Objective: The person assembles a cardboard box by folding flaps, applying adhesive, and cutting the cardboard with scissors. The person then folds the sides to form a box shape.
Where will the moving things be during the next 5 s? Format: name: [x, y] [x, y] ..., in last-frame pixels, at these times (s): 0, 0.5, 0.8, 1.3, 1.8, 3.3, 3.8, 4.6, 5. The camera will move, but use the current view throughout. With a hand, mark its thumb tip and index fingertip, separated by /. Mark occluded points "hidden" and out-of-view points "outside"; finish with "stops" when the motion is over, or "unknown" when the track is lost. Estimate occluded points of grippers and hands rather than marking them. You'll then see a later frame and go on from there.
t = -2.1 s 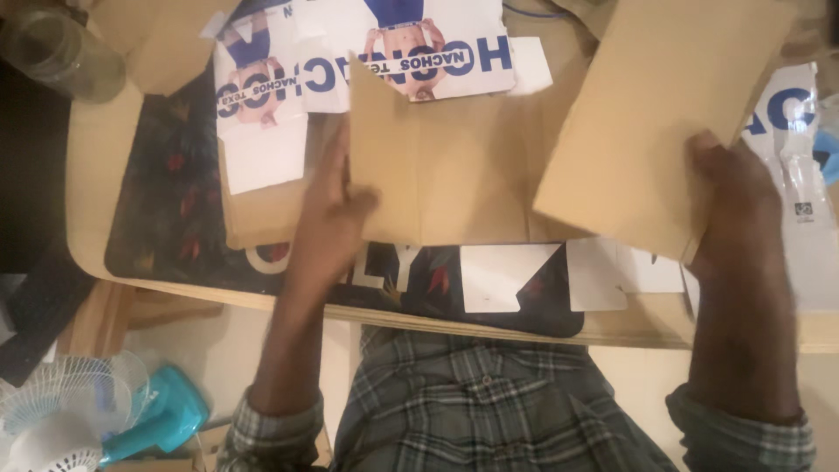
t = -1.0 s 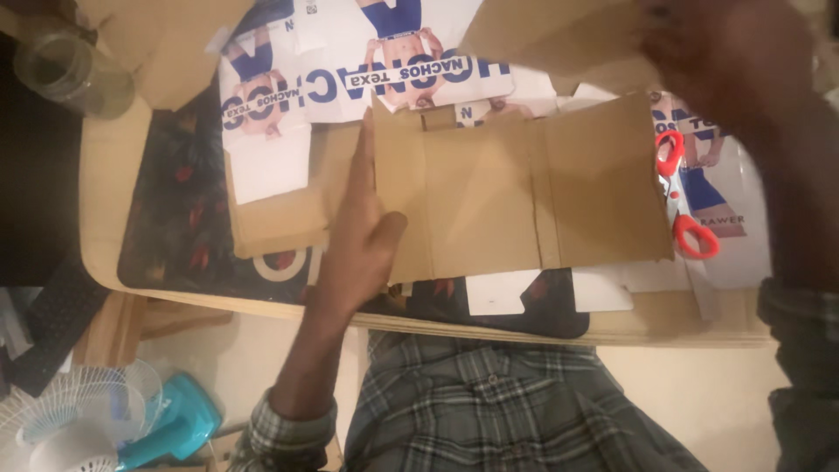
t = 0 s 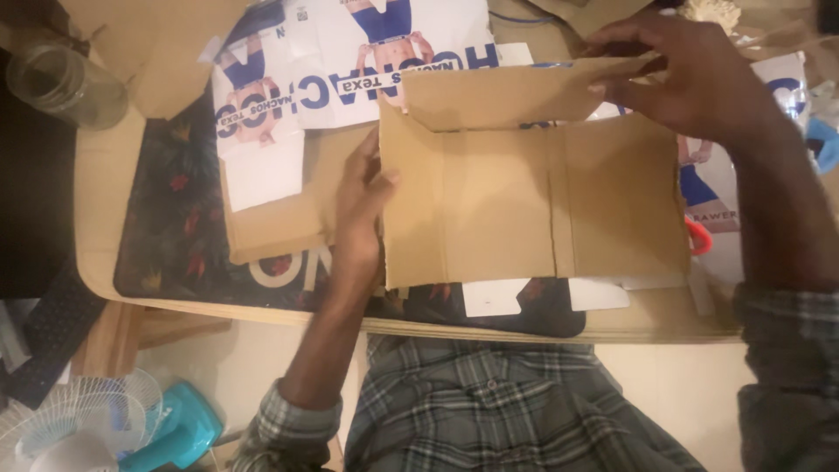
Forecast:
flat rectangular cardboard panel: [524, 94] [524, 105] [520, 96] [488, 85] [501, 99] [523, 101] stops
left hand: [393, 182]/[386, 131] [400, 177]/[378, 104] [426, 173]/[396, 96] [410, 157]/[369, 97] [414, 136]/[373, 97] [421, 139]/[407, 88] stops
right hand: [605, 91]/[603, 41] [629, 101]/[648, 48] [600, 93]/[605, 58] [605, 82]/[605, 28] [625, 87]/[573, 86] [597, 94]/[606, 80] [629, 84]/[610, 91] [594, 94]/[618, 83] [598, 90]/[608, 87]

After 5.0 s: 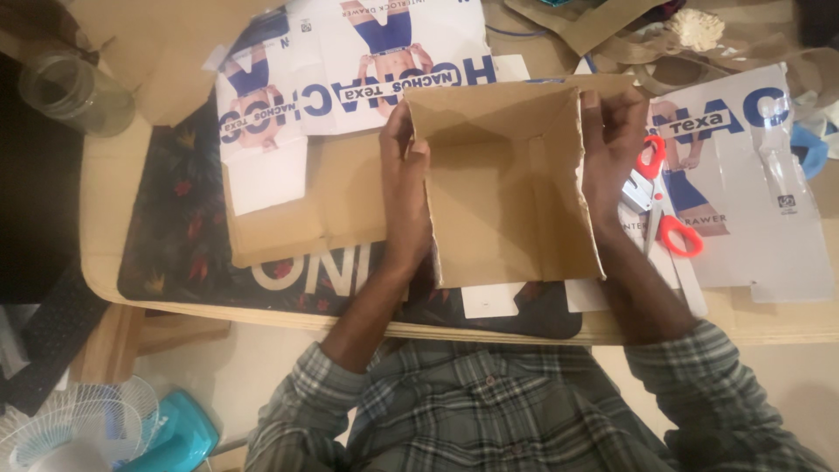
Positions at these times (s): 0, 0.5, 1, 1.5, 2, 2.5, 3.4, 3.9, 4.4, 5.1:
flat rectangular cardboard panel: [516, 108] [517, 109] [510, 110] [510, 110] [508, 112] [510, 112] [503, 178] [466, 221] [439, 230] [440, 228]
creased cardboard piece with two side flaps: [505, 210] [505, 208] [501, 212] [500, 210] [498, 212] [500, 212] [558, 200] stops
red-handled scissors: [659, 201] [659, 201] [659, 201] [659, 201] [659, 201] [659, 201] [659, 201] [659, 201] [659, 201] [677, 184]
left hand: [420, 147]/[407, 103] [425, 146]/[402, 103] [416, 151]/[392, 107] [418, 153]/[395, 112] [417, 152]/[399, 112] [417, 150]/[398, 110] [510, 163]/[469, 73] [529, 177]/[499, 124] [496, 202]/[464, 161] [493, 200]/[461, 169]
right hand: [589, 98]/[598, 96] [590, 99]/[597, 95] [585, 100]/[587, 93] [584, 98]/[588, 96] [584, 100]/[585, 98] [586, 102]/[586, 98] [584, 133]/[585, 119] [698, 149]/[705, 123] [675, 242]/[647, 189] [677, 235]/[667, 158]

